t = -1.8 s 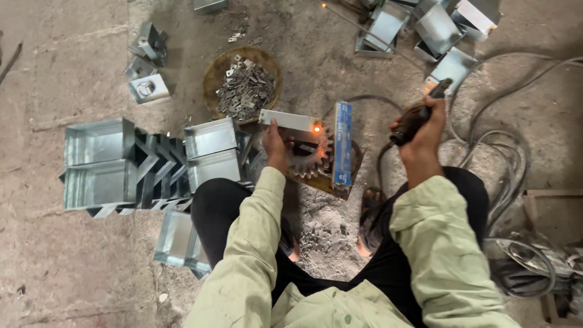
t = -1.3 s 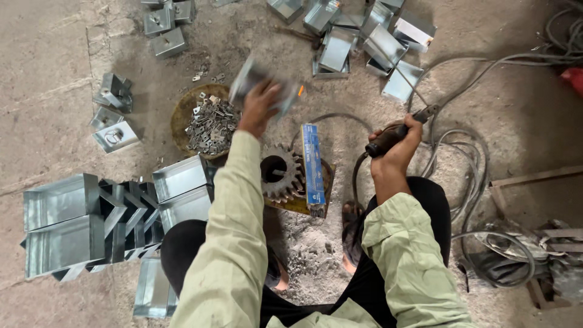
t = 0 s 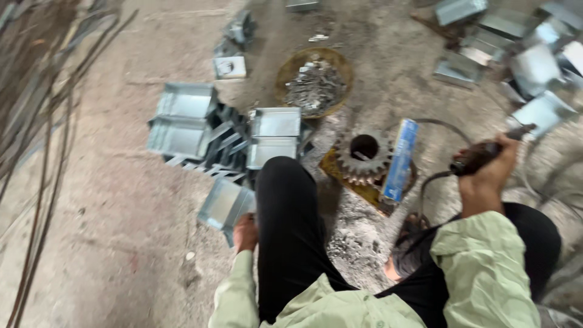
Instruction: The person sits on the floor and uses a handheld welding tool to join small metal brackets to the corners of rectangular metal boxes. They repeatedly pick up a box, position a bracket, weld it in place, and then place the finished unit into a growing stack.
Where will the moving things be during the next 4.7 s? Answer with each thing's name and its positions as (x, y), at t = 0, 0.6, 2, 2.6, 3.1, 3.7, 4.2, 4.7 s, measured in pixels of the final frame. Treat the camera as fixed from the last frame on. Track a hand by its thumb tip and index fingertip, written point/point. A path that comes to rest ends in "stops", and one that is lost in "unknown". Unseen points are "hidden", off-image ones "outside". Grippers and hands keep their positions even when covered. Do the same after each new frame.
welding electrode holder with rod: (485, 154) (500, 111) (473, 123) (474, 124) (476, 120) (490, 121) (493, 119) (477, 124)
rectangular galvanized metal box: (250, 223) (329, 77) (363, 93) (363, 93) (363, 93) (363, 93) (363, 75) (352, 96)
left hand: (256, 216)/(254, 212) (320, 99)/(314, 69) (346, 66)/(337, 35) (340, 61)/(333, 34) (339, 60)/(333, 35) (349, 71)/(343, 53) (364, 97)/(351, 89) (346, 102)/(348, 105)
right hand: (504, 138)/(492, 141) (462, 120)/(523, 97) (444, 145)/(488, 110) (445, 144)/(489, 110) (446, 144)/(490, 109) (453, 143)/(507, 113) (455, 141)/(508, 113) (446, 145)/(492, 111)

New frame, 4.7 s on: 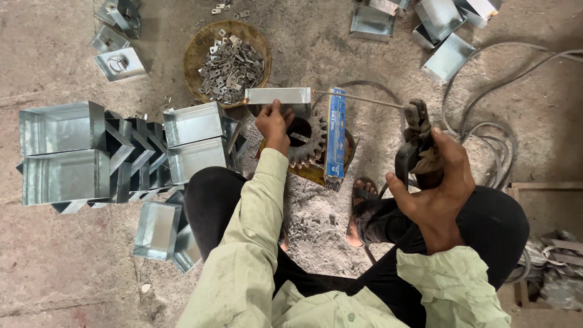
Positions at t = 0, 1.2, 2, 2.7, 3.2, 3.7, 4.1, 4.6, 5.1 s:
welding electrode holder with rod: (420, 146) (418, 142) (412, 145) (436, 140) (446, 137) (433, 142) (418, 147) stops
rectangular galvanized metal box: (279, 99) (279, 99) (278, 99) (279, 100) (281, 113) (287, 114) (294, 119) (285, 119) (285, 119)
left hand: (276, 101)/(278, 104) (276, 101)/(280, 102) (277, 101)/(279, 101) (277, 100)/(281, 103) (291, 132)/(296, 126) (291, 111)/(300, 102) (285, 114)/(293, 95) (241, 87)/(249, 74) (242, 87)/(250, 76)
right hand: (391, 170)/(434, 133) (389, 172)/(430, 132) (386, 172)/(424, 133) (400, 166)/(453, 133) (411, 161)/(466, 130) (402, 168)/(450, 133) (392, 172)/(432, 131) stops

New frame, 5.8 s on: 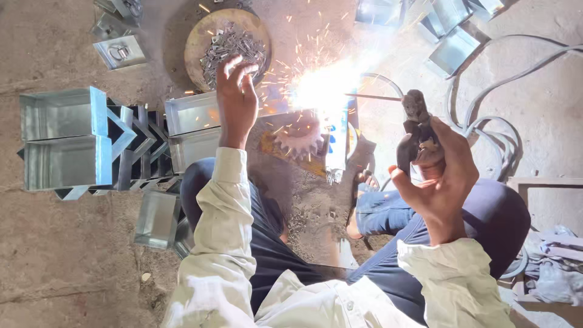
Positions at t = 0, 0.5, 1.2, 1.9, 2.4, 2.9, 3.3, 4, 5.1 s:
welding electrode holder with rod: (419, 136) (436, 131) (444, 131) (420, 139) (416, 141) (419, 139) (414, 138) (425, 134) (517, 130)
rectangular galvanized metal box: (286, 111) (286, 111) (279, 73) (280, 94) (280, 95) (283, 94) (281, 94) (281, 91) (268, 94)
left hand: (246, 77)/(252, 66) (233, 70)/(233, 53) (290, 92)/(274, 82) (280, 95)/(281, 100) (281, 95)/(282, 101) (281, 95)/(284, 102) (281, 95)/(283, 98) (281, 96)/(283, 101) (268, 73)/(264, 73)
right hand: (394, 163)/(433, 122) (405, 162)/(453, 126) (410, 156)/(460, 122) (394, 166)/(436, 125) (391, 166)/(429, 125) (392, 167)/(431, 124) (390, 166)/(428, 125) (396, 163)/(438, 123) (473, 128)/(556, 122)

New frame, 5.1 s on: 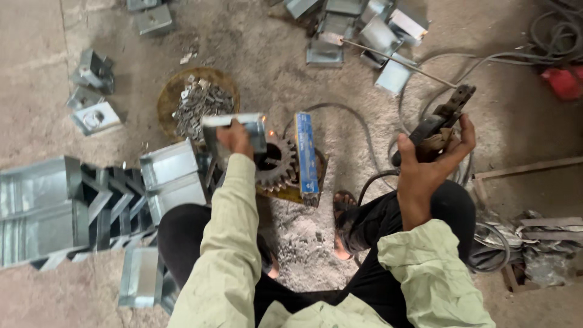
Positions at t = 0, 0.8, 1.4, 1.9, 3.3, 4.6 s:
welding electrode holder with rod: (435, 130) (430, 137) (391, 153) (388, 140) (365, 149) (356, 148)
rectangular galvanized metal box: (141, 276) (141, 276) (149, 272) (148, 280) (260, 139) (255, 137)
left hand: (233, 114)/(229, 114) (122, 248)/(119, 245) (176, 291)/(177, 274) (164, 284)/(160, 279) (263, 150)/(256, 120) (219, 111)/(203, 94)
right hand: (402, 135)/(462, 119) (402, 147)/(453, 131) (377, 144)/(386, 145) (362, 154)/(407, 133) (348, 174)/(377, 134) (343, 172)/(364, 133)

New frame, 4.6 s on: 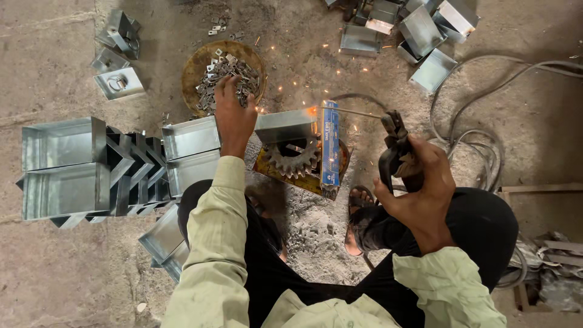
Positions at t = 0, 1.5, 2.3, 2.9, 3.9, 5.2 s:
welding electrode holder with rod: (399, 152) (410, 148) (398, 151) (389, 156) (384, 156) (397, 150)
rectangular galvanized metal box: (284, 126) (284, 126) (277, 118) stops
left hand: (251, 97)/(238, 77) (251, 94)/(239, 79) (276, 112)/(272, 114) (278, 118)/(279, 121) stops
right hand: (380, 176)/(412, 138) (386, 172)/(425, 136) (377, 176)/(411, 138) (371, 181)/(402, 140) (368, 181)/(396, 141) (374, 174)/(402, 136)

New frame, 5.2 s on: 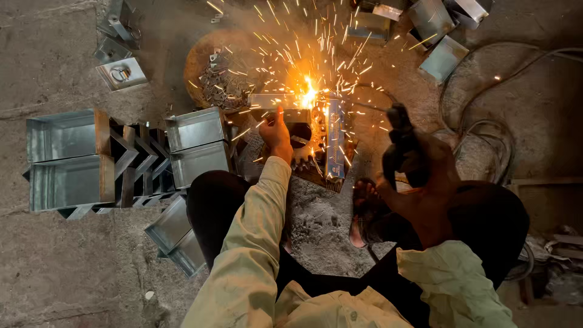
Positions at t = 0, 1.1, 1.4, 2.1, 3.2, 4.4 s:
welding electrode holder with rod: (404, 146) (419, 141) (419, 141) (413, 143) (406, 145) (429, 137)
rectangular galvanized metal box: (279, 107) (271, 115) (262, 115) (297, 117) stops
left hand: (278, 108)/(277, 113) (299, 111)/(289, 111) (281, 124)/(286, 121) (292, 106)/(293, 92) (240, 93)/(239, 89) (266, 91)/(258, 74)
right hand: (380, 170)/(410, 131) (393, 167)/(436, 130) (392, 167)/(436, 130) (389, 166)/(427, 129) (386, 169)/(419, 131) (396, 163)/(443, 130)

